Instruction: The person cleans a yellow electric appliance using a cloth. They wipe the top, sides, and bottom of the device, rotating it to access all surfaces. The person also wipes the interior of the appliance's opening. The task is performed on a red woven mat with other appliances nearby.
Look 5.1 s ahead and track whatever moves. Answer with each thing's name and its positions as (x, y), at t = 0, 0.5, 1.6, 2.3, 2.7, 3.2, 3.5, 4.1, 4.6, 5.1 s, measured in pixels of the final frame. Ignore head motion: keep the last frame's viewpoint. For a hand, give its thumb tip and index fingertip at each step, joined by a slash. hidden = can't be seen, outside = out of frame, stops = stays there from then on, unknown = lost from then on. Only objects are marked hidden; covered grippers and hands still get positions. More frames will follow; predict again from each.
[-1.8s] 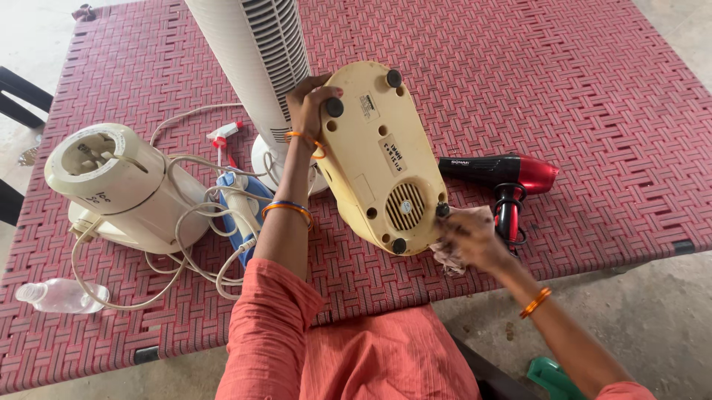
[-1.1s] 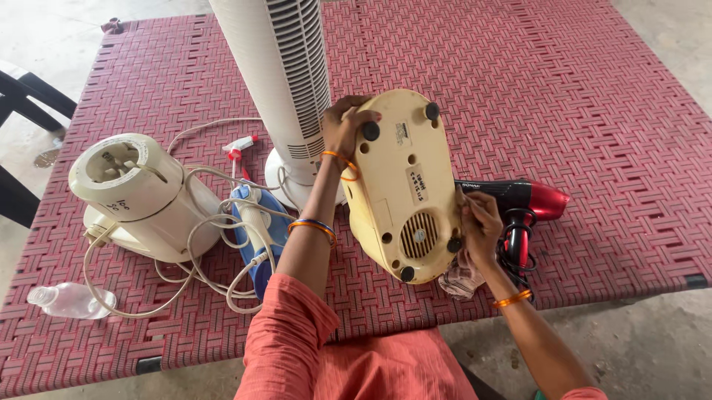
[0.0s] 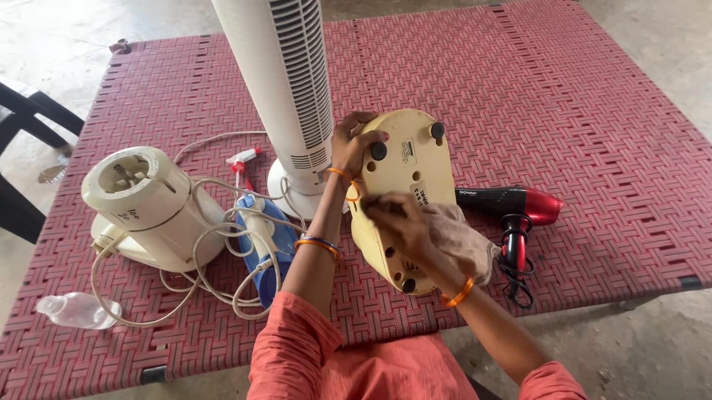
yellow mixer base: (403, 198) (401, 206) (403, 204) (407, 204) (410, 209) (415, 208) (408, 208) stops
pale pink cloth: (459, 242) (461, 254) (436, 220) (449, 236) (456, 227) (459, 240) (435, 234) (461, 262) (457, 253) (452, 295)
left hand: (382, 136)/(377, 118) (390, 142)/(383, 123) (393, 139)/(385, 123) (352, 112)/(383, 123) (377, 114)/(406, 125) (416, 120)/(415, 124) (413, 142)/(403, 125) (392, 144)/(388, 125) stops
right hand: (378, 222)/(367, 205) (426, 176)/(431, 168) (442, 108)/(443, 102) (376, 204)/(376, 194) (400, 143)/(400, 138) (451, 150)/(465, 145) (431, 128)/(428, 123) (450, 179)/(452, 177) (463, 145)/(463, 143) (462, 229)/(464, 224)

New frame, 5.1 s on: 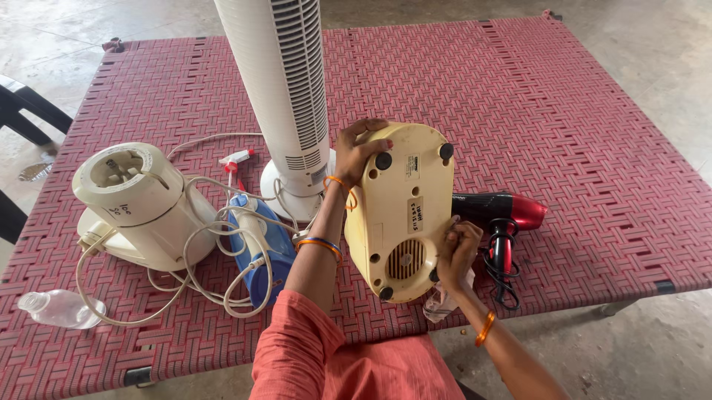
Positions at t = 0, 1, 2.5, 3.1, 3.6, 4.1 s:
yellow mixer base: (400, 210) (402, 208) (407, 186) (411, 183) (415, 184) (428, 183)
pale pink cloth: (443, 298) (457, 249) (451, 238) (447, 244) stops
left hand: (385, 145)/(384, 128) (389, 145)/(386, 127) (385, 184)/(349, 152) (395, 180)/(356, 162) (394, 180)/(364, 154) (411, 176)/(383, 144)
right hand: (453, 232)/(455, 227) (423, 204)/(424, 199) (395, 220)/(393, 216) (383, 236)/(384, 224) (383, 256)/(381, 251) (379, 245)/(377, 240)

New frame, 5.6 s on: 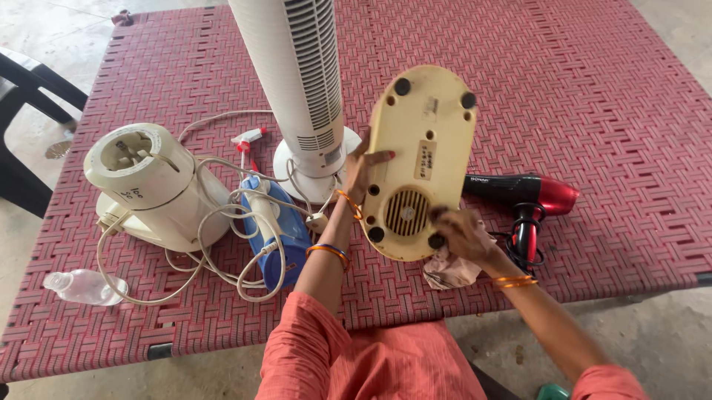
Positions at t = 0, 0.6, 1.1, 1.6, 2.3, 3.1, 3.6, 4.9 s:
yellow mixer base: (418, 162) (427, 180) (432, 191) (440, 198) (454, 152) (425, 163) (397, 213) (395, 223)
pale pink cloth: (454, 263) (467, 245) (465, 230) (460, 275) (472, 227) (458, 234) (453, 250) (507, 230)
left hand: (388, 160)/(373, 131) (395, 178)/(384, 138) (408, 186)/(395, 143) (414, 208)/(386, 157) (418, 192)/(391, 118) (394, 172)/(383, 136) (368, 224)/(358, 193) (372, 219)/(356, 198)
right hand: (451, 228)/(443, 225) (445, 225)/(439, 220) (457, 130)/(455, 112) (477, 226)/(479, 221) (519, 134)/(502, 128) (473, 193)/(475, 163) (438, 239)/(443, 195) (566, 124)/(580, 113)

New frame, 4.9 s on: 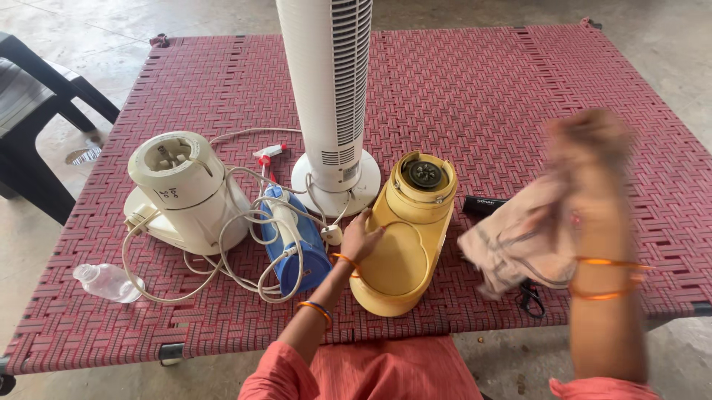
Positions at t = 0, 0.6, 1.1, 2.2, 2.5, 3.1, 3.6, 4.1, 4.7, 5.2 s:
pale pink cloth: (521, 239) (472, 277) (455, 263) (470, 292) (458, 274) (449, 272) (449, 266) (452, 286) (446, 269) (457, 293)
left hand: (385, 226)/(370, 206) (378, 236)/(370, 210) (376, 240)/(369, 209) (370, 221)/(371, 214) (362, 217)/(366, 225) (363, 215)/(364, 223) (362, 218)/(365, 231) (376, 223)/(372, 233) (371, 224)/(370, 229) (390, 218)/(386, 211)
right hand: (580, 141)/(594, 131) (399, 237)/(386, 215) (381, 232)/(385, 204) (413, 261)/(405, 237) (370, 222)/(375, 198) (372, 220)/(375, 199) (386, 231)/(375, 207) (420, 226)/(398, 199) (379, 220)/(376, 200) (408, 271)/(399, 263)

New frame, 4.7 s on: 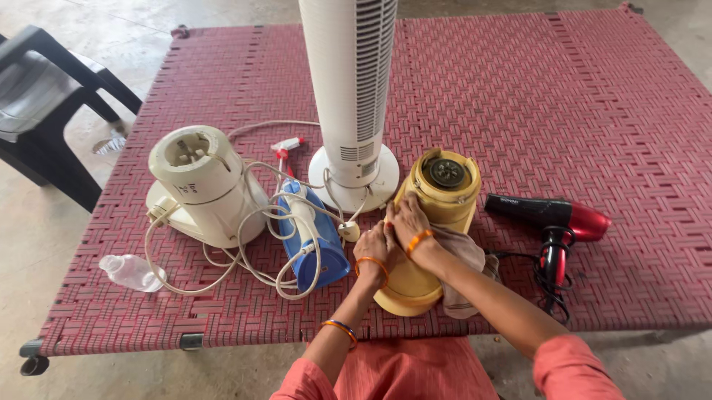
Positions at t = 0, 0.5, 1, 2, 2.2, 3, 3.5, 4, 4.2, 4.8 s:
pale pink cloth: (465, 270) (477, 296) (477, 296) (468, 281) (474, 284) (471, 286) (477, 275) (472, 285) (473, 292) (480, 272)
left hand: (388, 222)/(386, 227) (408, 217)/(404, 209) (451, 223)/(448, 228) (418, 237)/(388, 174) (426, 244)/(393, 197) stops
right hand: (396, 218)/(393, 197) (425, 271)/(416, 263) (421, 286)/(409, 278) (430, 200)/(427, 186) (455, 207)/(442, 195) (436, 211)/(421, 196) (484, 187)/(484, 182) (468, 219)/(470, 211) (443, 242)/(446, 232) (483, 199)/(481, 192)

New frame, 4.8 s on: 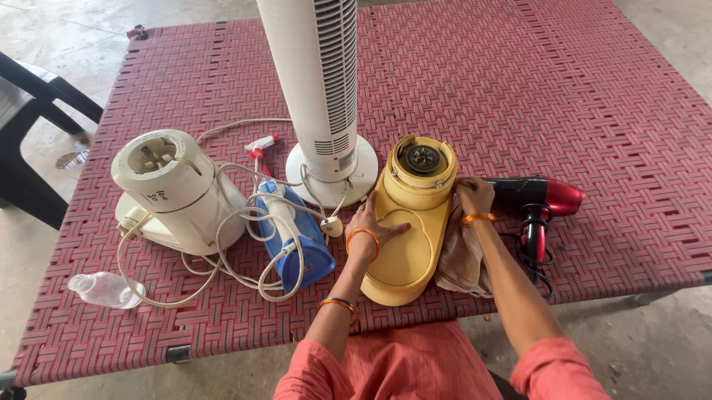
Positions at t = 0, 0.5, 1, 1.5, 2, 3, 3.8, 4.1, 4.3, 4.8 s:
pale pink cloth: (462, 256) (456, 273) (467, 264) (460, 263) (458, 255) (453, 251) (463, 276) (462, 262) (465, 265) (466, 268)
left hand: (408, 230)/(370, 191) (377, 206)/(367, 197) (366, 197)/(362, 206) (348, 194)/(361, 208) (341, 197)/(360, 211) (361, 179)/(368, 204) (376, 207)/(368, 196) (374, 201)/(368, 196) (375, 198)/(372, 191) (376, 205)/(362, 199)
right hand: (459, 183)/(457, 177) (406, 237)/(394, 216) (389, 243)/(386, 236) (381, 257)/(374, 259) (371, 239)/(362, 236) (371, 242)/(364, 244) (416, 231)/(398, 214) (423, 265)/(397, 256) (394, 295)/(375, 277) (392, 269)/(390, 250)

